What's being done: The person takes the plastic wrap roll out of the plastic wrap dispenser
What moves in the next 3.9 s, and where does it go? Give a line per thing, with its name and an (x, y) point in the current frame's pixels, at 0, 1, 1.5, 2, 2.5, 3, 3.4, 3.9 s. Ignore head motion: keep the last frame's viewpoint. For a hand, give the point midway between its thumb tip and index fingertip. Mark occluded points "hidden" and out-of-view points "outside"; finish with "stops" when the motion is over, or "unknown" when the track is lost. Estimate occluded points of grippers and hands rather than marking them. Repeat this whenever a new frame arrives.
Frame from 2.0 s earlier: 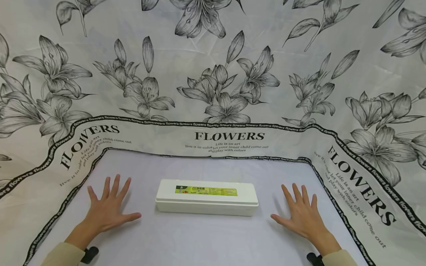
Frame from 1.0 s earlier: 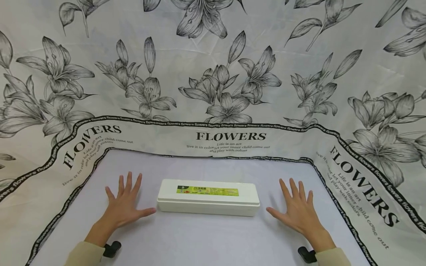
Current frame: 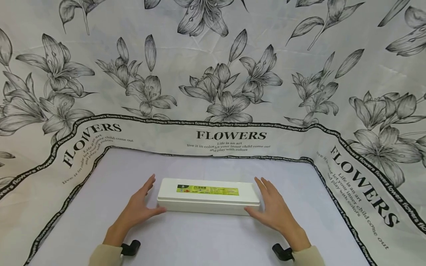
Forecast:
left hand: (169, 191) (176, 192) stops
right hand: (256, 191) (241, 194) stops

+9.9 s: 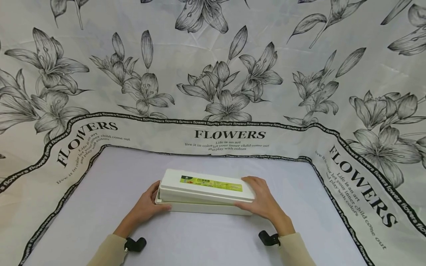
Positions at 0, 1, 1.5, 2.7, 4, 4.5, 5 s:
white dispenser lid with yellow-green label: (212, 185) (225, 178) (235, 178) (253, 180) (273, 181) (282, 184) (291, 185)
right hand: (243, 190) (257, 187) (267, 189) (285, 192) (304, 195) (314, 200) (323, 202)

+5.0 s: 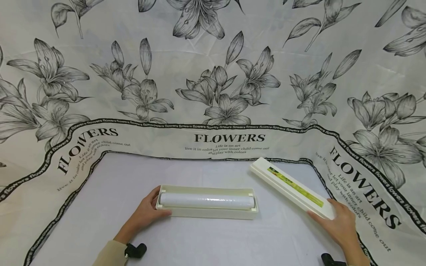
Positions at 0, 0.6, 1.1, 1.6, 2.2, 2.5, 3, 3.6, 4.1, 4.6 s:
white dispenser lid with yellow-green label: (292, 188) (302, 189) (304, 189) (302, 189) (301, 189) (300, 190) (300, 191) (301, 193) stops
right hand: (325, 204) (335, 206) (336, 207) (334, 206) (331, 207) (329, 208) (327, 208) (327, 208) (322, 204) (312, 197)

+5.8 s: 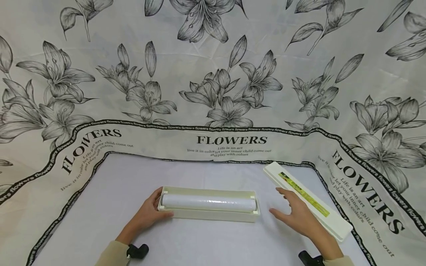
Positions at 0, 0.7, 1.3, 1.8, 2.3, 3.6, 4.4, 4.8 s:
right hand: (279, 197) (263, 198) (254, 202) (247, 201) (246, 200) (244, 202) stops

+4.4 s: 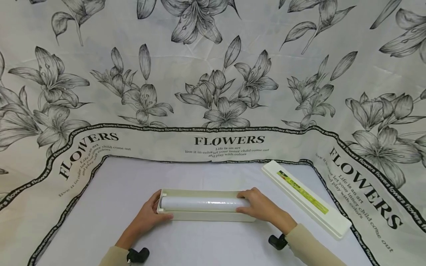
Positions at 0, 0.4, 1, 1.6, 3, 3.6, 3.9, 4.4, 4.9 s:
plastic wrap roll: (208, 204) (207, 204) (207, 203) (206, 203) (206, 203) (206, 203) (210, 202) (213, 201) (216, 196)

